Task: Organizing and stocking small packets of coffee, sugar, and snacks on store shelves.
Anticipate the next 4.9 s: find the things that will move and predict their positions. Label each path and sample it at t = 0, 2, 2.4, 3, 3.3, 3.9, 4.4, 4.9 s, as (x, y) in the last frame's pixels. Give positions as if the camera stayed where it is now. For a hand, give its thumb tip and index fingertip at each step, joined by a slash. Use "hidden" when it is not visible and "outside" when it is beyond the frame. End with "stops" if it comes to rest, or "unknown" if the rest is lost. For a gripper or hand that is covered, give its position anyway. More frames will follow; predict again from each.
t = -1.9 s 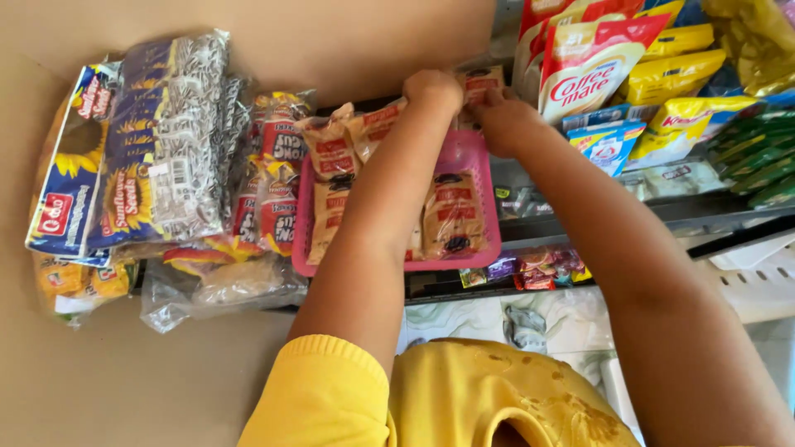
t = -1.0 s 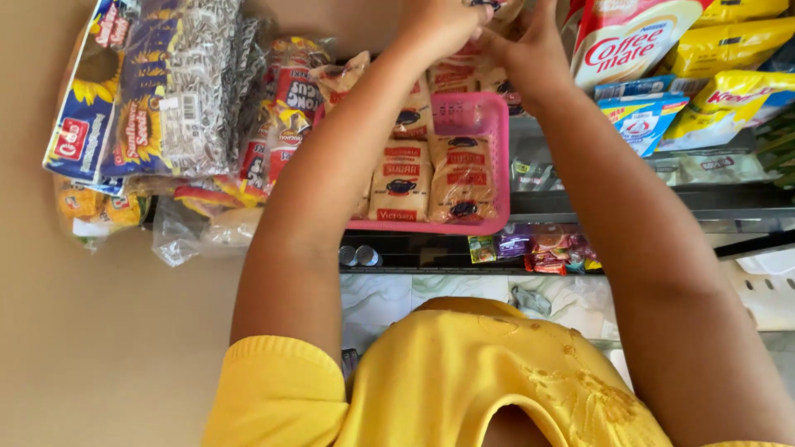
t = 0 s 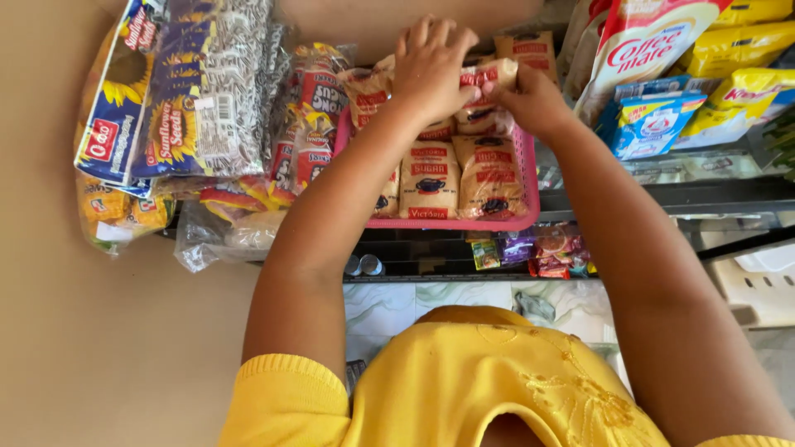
Victoria brown sugar packet: (487, 87) (498, 58) stops
Victoria brown sugar packet: (527, 55) (528, 21) (487, 51) (377, 144) (382, 152) (379, 128) (376, 106) (376, 106)
Victoria brown sugar packet: hidden hidden hidden (551, 45) (551, 45) (538, 44) (531, 43) (525, 35)
left hand: (474, 92)/(472, 45) outside/(521, 3) unknown
right hand: (484, 90)/(492, 81) (546, 30)/(554, 1) (521, 12)/outside (403, 130)/(391, 91) (397, 136)/(387, 106) (543, 38)/(545, 27) (521, 70)/(526, 44) (523, 63)/(524, 40)

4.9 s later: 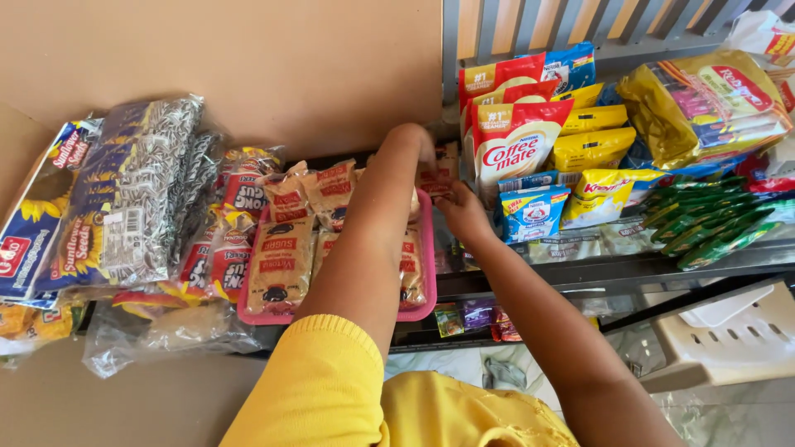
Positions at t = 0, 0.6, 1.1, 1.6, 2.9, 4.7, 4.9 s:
Victoria brown sugar packet: (437, 176) (447, 167) (401, 205) (339, 257) stops
Victoria brown sugar packet: hidden hidden hidden hidden (403, 166) (412, 176) (391, 218)
left hand: (446, 168)/(443, 154) (444, 157)/(448, 132) unknown
right hand: (438, 199)/(438, 180) (446, 211)/(448, 182) (425, 188)/(443, 164) (355, 280)/(366, 220) (438, 186)/(438, 176) (425, 166)/(434, 144) (403, 205)/(412, 167)

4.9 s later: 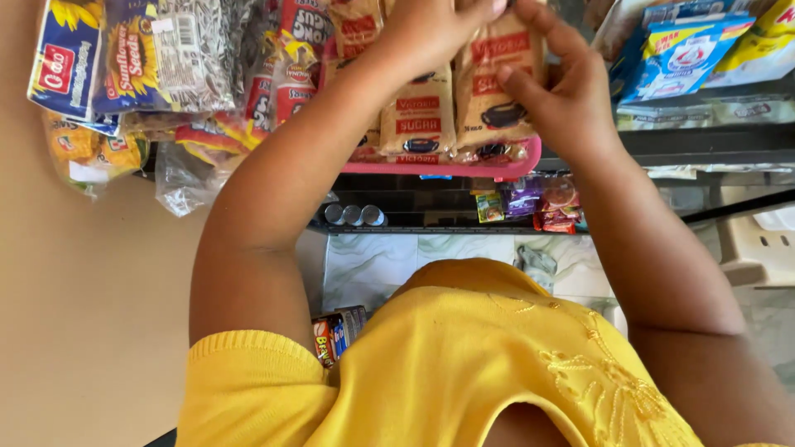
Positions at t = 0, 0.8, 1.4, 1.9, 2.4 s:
pink plastic basket: (429, 99) (429, 99) (412, 138) (409, 118) (410, 80)
Victoria brown sugar packet: (499, 84) (482, 119) (453, 136) stops
right hand: (504, 69)/(528, 10) (501, 110)/(516, 77) (488, 207)/(472, 158) (491, 182)/(473, 133) (492, 146)/(473, 95)

